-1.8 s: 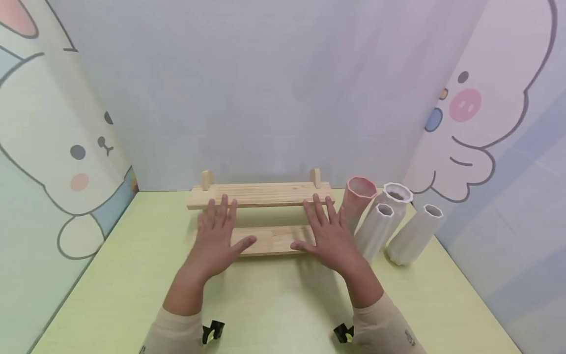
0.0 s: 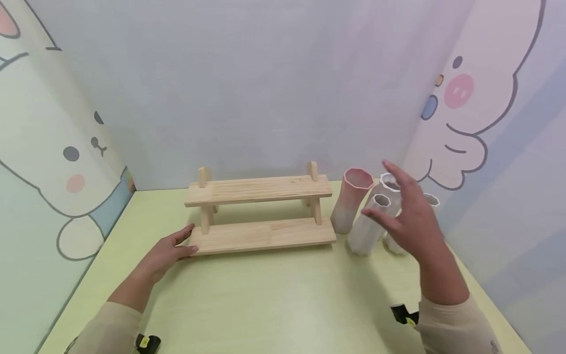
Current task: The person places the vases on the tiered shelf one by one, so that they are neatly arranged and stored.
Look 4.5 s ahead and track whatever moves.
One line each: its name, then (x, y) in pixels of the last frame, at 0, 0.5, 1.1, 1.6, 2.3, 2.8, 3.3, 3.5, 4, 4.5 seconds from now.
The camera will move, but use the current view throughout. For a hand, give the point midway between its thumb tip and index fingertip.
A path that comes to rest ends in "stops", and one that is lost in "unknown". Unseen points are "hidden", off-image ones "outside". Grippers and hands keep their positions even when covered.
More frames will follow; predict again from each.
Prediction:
right hand: (375, 189) (399, 189) (384, 203) (379, 203) (371, 208) (372, 207) (372, 207) (373, 207) (374, 204) (370, 197)

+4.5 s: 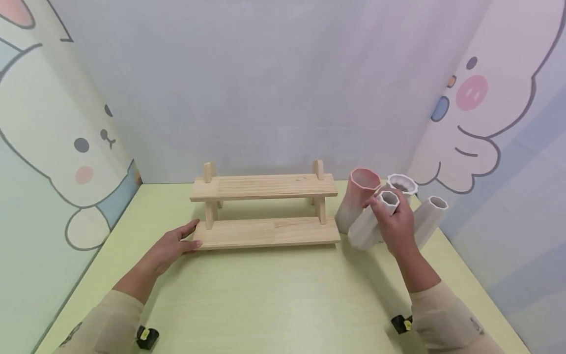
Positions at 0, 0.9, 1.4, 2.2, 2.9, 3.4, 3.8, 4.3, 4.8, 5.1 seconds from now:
slim white tapered vase: (368, 222) (350, 214) (335, 211) (311, 209) (294, 207) (281, 207) (273, 207) (262, 206) (249, 207) (239, 208)
right hand: (377, 198) (356, 187) (337, 186) (309, 183) (287, 182) (273, 181) (262, 182) (248, 182) (232, 183) (221, 183)

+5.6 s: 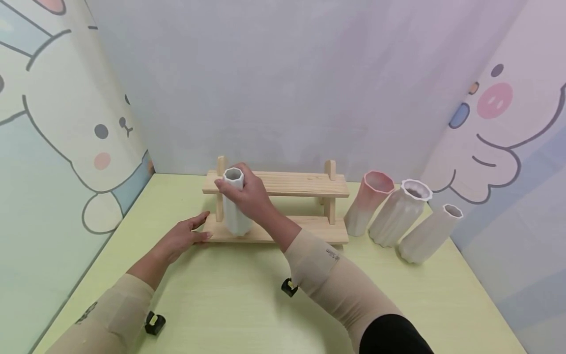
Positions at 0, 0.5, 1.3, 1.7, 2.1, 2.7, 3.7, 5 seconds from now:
right hand: (219, 179) (215, 179) (216, 178) (216, 177) (225, 177) (285, 174) (366, 168) (367, 172)

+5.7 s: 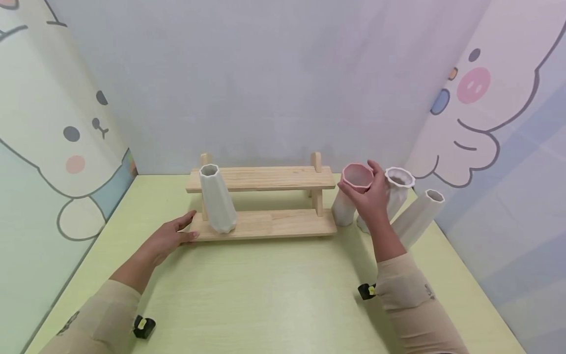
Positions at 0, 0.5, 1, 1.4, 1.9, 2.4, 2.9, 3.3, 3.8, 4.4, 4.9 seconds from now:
pink and white vase: (348, 197) (348, 197) (351, 195) (355, 191) (353, 189) (340, 191) (320, 193) (309, 194) stops
right hand: (357, 172) (353, 177) (357, 172) (362, 165) (361, 162) (343, 164) (320, 167) (308, 167) stops

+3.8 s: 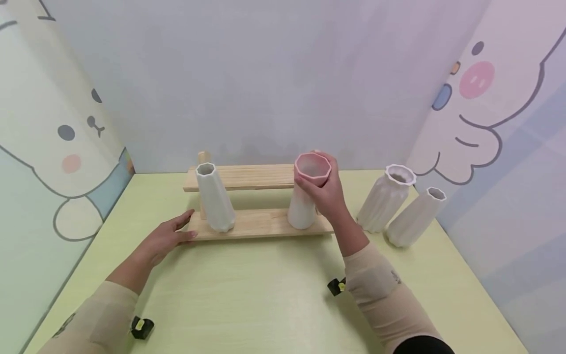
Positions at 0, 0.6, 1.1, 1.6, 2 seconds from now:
right hand: (307, 164) (308, 165) (308, 165) (308, 166) (329, 163)

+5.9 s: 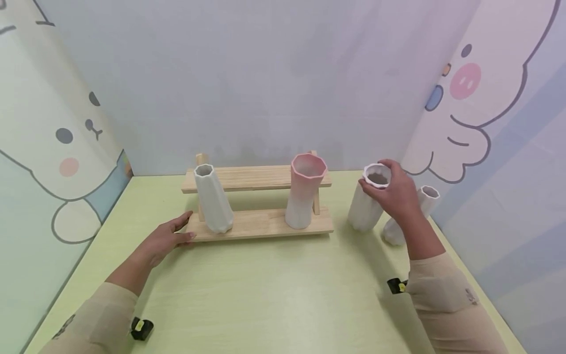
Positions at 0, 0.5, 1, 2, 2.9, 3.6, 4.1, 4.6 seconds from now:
wide white ribbed vase: (367, 200) (367, 203) (359, 213) (323, 228) (289, 207) (269, 186) (257, 173) (245, 162)
right hand: (375, 173) (373, 174) (361, 185) (319, 201) (277, 176) (256, 150) (243, 136) (230, 124)

